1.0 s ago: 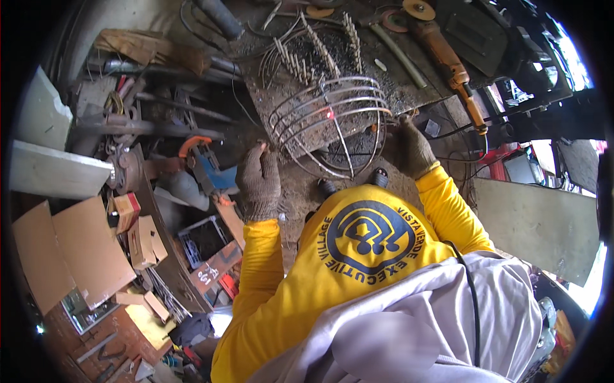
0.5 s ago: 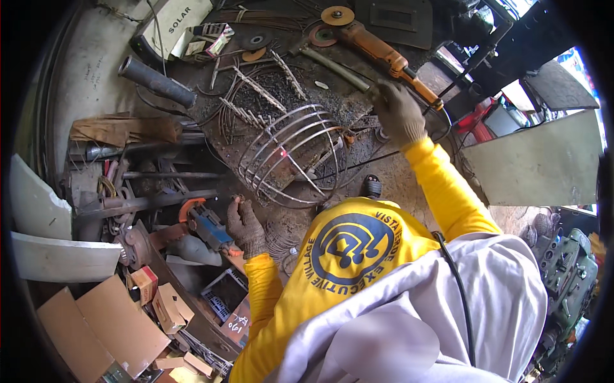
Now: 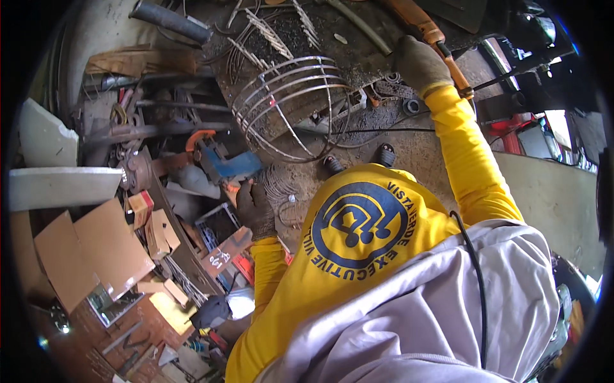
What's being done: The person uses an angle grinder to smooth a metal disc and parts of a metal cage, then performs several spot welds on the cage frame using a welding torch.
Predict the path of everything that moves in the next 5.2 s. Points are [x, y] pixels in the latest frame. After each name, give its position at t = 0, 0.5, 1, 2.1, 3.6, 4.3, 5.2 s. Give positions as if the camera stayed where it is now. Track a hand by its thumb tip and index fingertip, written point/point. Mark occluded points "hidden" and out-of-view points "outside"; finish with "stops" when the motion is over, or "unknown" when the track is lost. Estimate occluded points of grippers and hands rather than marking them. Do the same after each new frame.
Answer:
thin silver metal rod: hidden [291, 108] [302, 123] [288, 117] [293, 121] [295, 131] [293, 134]
left hand: [255, 183]/[251, 180] [332, 153]/[324, 143] [309, 173]/[304, 164] [297, 170]/[283, 153] [317, 165]/[294, 159] [319, 169]/[294, 166] [312, 168]/[287, 169]
right hand: [401, 52]/[404, 48] [348, 155]/[341, 135] [360, 138]/[352, 116] [350, 120]/[336, 92] [350, 121]/[340, 95] [363, 123]/[353, 97] [396, 116]/[380, 97]

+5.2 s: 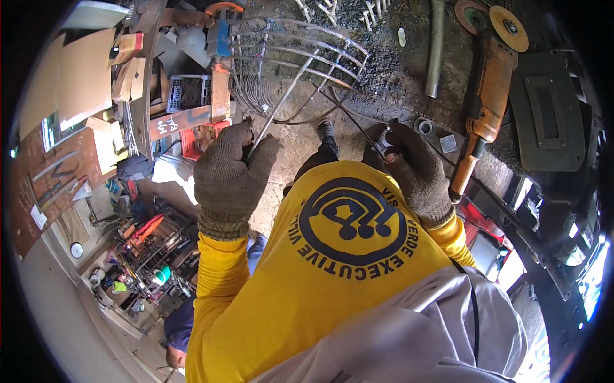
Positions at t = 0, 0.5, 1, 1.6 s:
right hand: [388, 158]/[395, 127] [396, 161]/[402, 129] [424, 179]/[441, 150] [352, 114]/[361, 82]

